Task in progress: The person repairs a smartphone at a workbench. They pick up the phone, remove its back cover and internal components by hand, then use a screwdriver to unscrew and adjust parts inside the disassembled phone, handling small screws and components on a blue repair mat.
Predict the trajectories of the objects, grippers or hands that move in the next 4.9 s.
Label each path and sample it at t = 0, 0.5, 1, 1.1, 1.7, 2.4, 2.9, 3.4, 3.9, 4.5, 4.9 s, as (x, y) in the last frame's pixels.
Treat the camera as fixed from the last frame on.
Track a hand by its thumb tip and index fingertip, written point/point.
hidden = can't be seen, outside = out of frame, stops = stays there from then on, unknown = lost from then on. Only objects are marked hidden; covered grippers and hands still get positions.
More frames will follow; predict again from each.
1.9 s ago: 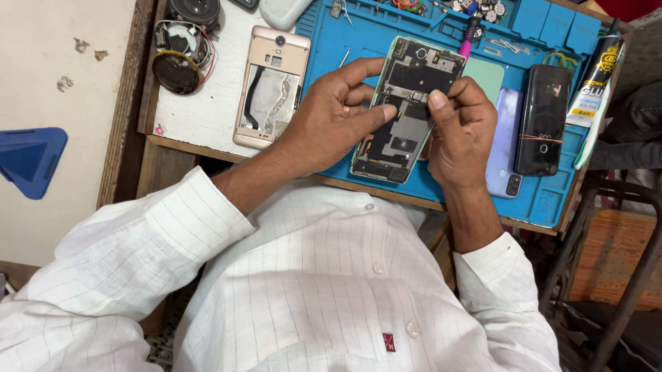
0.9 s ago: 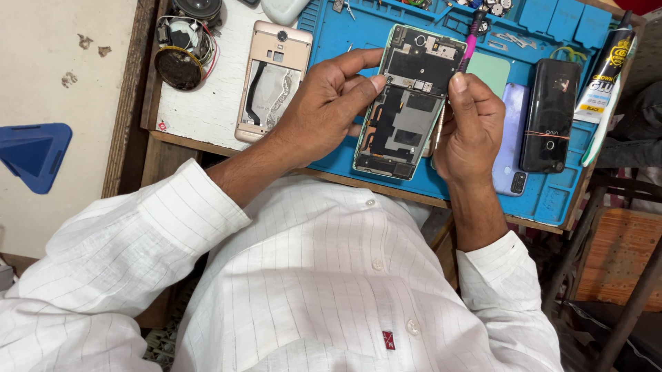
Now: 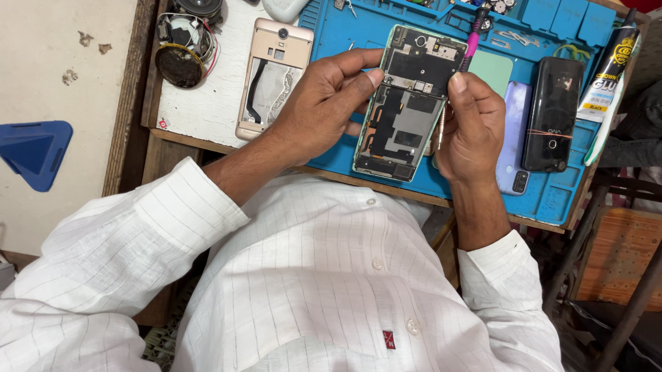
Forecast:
opened green-edged smartphone with exposed internals: (410, 103) (397, 114) (391, 128) (391, 130) (407, 109) (343, 61) (333, 53) (367, 82) (387, 109) (375, 107) (369, 107)
copper-colored precision screwdriver: (443, 121) (432, 126) (428, 134) (428, 137) (440, 122) (415, 94) (424, 97) (449, 87) (417, 133) (413, 131) (404, 131)
left hand: (374, 75)/(394, 57) (377, 74)/(387, 62) (385, 73)/(391, 73) (383, 74)/(393, 74) (371, 87)/(383, 97) (319, 19)/(333, 33) (318, 24)/(327, 8) (361, 70)/(361, 52) (395, 95)/(390, 78) (386, 89)/(377, 68) (376, 89)/(353, 29)
right hand: (462, 81)/(436, 81) (444, 92)/(425, 99) (429, 97)/(413, 106) (430, 96)/(413, 104) (452, 82)/(432, 87) (393, 112)/(398, 96) (395, 106)/(406, 84) (455, 86)/(449, 63) (423, 101)/(405, 105) (418, 96)/(393, 106) (405, 110)/(392, 117)

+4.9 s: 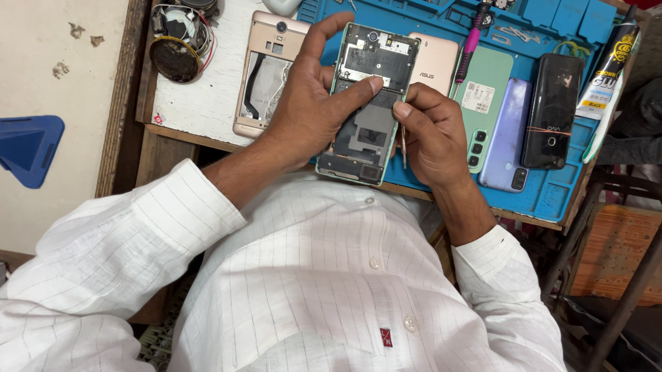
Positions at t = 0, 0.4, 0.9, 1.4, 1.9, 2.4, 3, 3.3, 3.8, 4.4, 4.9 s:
opened green-edged smartphone with exposed internals: (367, 104) (362, 117) (363, 121) (366, 125) (373, 123) (374, 123) (363, 112) (364, 112) (361, 113) (353, 121) (362, 110)
copper-colored precision screwdriver: (402, 128) (407, 115) (457, 108) (443, 119) (439, 125) (440, 125) (439, 118) (437, 118) (423, 126) (432, 116) (448, 121)
left hand: (375, 86)/(352, 24) (373, 85)/(360, 41) (374, 88)/(356, 33) (378, 89)/(366, 33) (375, 75)/(365, 24) (375, 75)/(366, 22) (378, 77)/(360, 11) (379, 82)/(362, 15) (380, 84)/(366, 14) (371, 99)/(364, 41) (365, 55)/(368, 27)
right hand: (404, 108)/(390, 114) (415, 101)/(395, 92) (468, 117)/(545, 77) (448, 127)/(477, 107) (433, 131)/(461, 117) (431, 132)/(456, 120) (445, 128)/(471, 126) (443, 125)/(469, 122) (416, 124)/(438, 132) (429, 113)/(451, 104) (473, 93)/(493, 69)

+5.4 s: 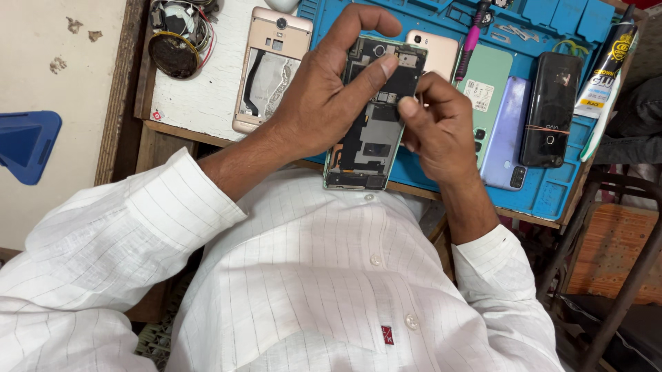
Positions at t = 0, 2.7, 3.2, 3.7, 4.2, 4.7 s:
opened green-edged smartphone with exposed internals: (373, 114) (350, 128) (348, 126) (344, 128) (349, 127) (358, 129)
left hand: (388, 65)/(388, 39) (347, 133)/(349, 73) (345, 129)/(349, 65) (341, 138)/(345, 69) (332, 158)/(349, 60) (345, 149)/(356, 65)
right hand: (409, 96)/(403, 95) outside (423, 355)/(388, 324) unknown

